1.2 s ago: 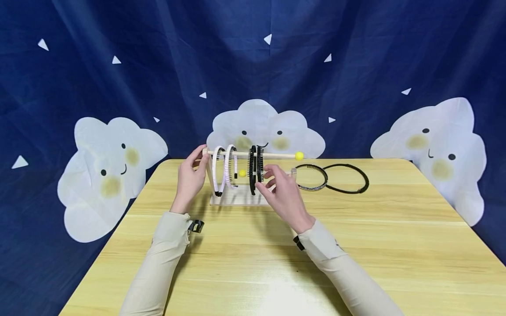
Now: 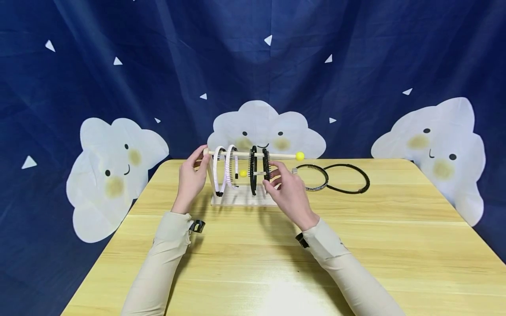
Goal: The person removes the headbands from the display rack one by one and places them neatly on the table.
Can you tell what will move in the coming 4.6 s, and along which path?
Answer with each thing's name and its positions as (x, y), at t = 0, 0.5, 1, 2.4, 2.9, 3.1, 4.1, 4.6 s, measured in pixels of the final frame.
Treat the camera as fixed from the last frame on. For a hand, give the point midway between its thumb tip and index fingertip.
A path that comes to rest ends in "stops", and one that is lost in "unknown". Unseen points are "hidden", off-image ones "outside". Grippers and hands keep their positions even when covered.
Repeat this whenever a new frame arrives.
black toothed headband with small studs: (266, 167) (270, 167) (277, 162) (296, 149) (307, 144) (314, 141) (348, 133) (367, 132)
right hand: (265, 173) (270, 169) (281, 162) (306, 150) (319, 146) (327, 143) (366, 137) (385, 138)

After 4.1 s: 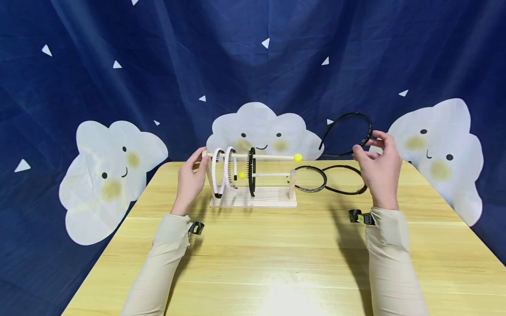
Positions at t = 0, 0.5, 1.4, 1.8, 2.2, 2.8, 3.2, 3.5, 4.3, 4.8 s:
black toothed headband with small studs: (346, 134) (365, 133) (404, 141) (406, 147) (405, 156) (398, 168) (397, 173) (394, 177) (393, 180) (392, 182)
right hand: (364, 138) (382, 139) (425, 152) (427, 159) (425, 168) (414, 178) (412, 184) (409, 188) stops

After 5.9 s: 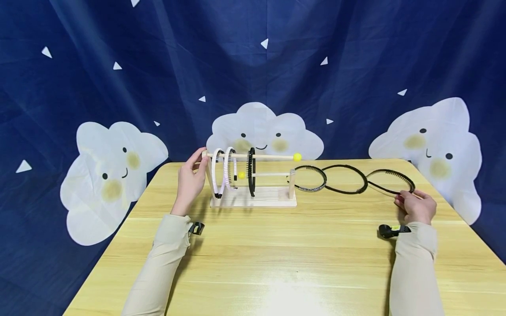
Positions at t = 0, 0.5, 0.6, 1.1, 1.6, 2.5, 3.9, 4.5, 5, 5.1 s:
right hand: (406, 190) (406, 190) (406, 189) (409, 175) (411, 159) (407, 133) (299, 147) (263, 163) (249, 169) (247, 170)

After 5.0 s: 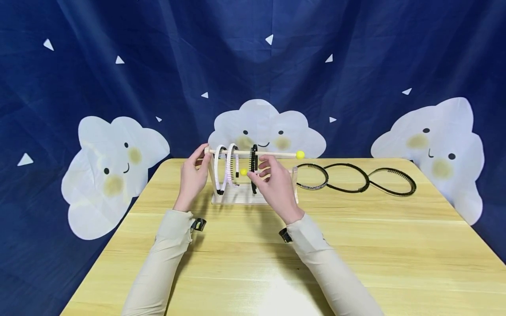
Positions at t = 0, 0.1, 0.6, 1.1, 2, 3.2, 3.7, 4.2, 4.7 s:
black ridged headband: (254, 169) (254, 169) (254, 168) (254, 166) (268, 155) (298, 144) (316, 146) (327, 152) (331, 149)
right hand: (251, 166) (250, 167) (250, 168) (255, 164) (275, 152) (313, 146) (334, 150) (349, 158) (350, 153)

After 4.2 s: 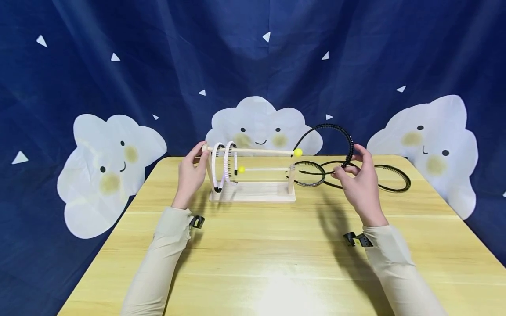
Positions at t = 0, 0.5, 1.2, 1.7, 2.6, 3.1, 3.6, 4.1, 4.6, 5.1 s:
black ridged headband: (324, 149) (327, 146) (375, 147) (408, 169) (406, 197) (405, 204) (404, 207) stops
right hand: (345, 155) (347, 150) (391, 159) (427, 183) (425, 207) (426, 212) (427, 214) (432, 213) (414, 195) (386, 169)

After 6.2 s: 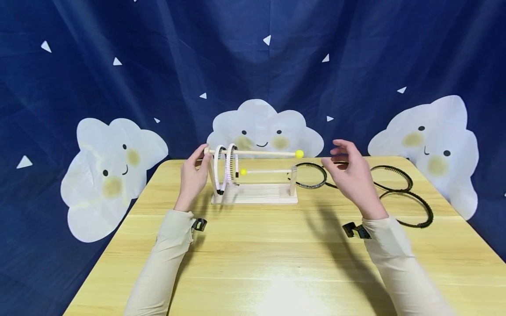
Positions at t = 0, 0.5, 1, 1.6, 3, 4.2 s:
white toothed headband: (232, 164) (232, 164) (232, 164) (232, 164) (235, 164) (261, 156)
right hand: (328, 150) (301, 154) (271, 157) (238, 165) (233, 169) (265, 157)

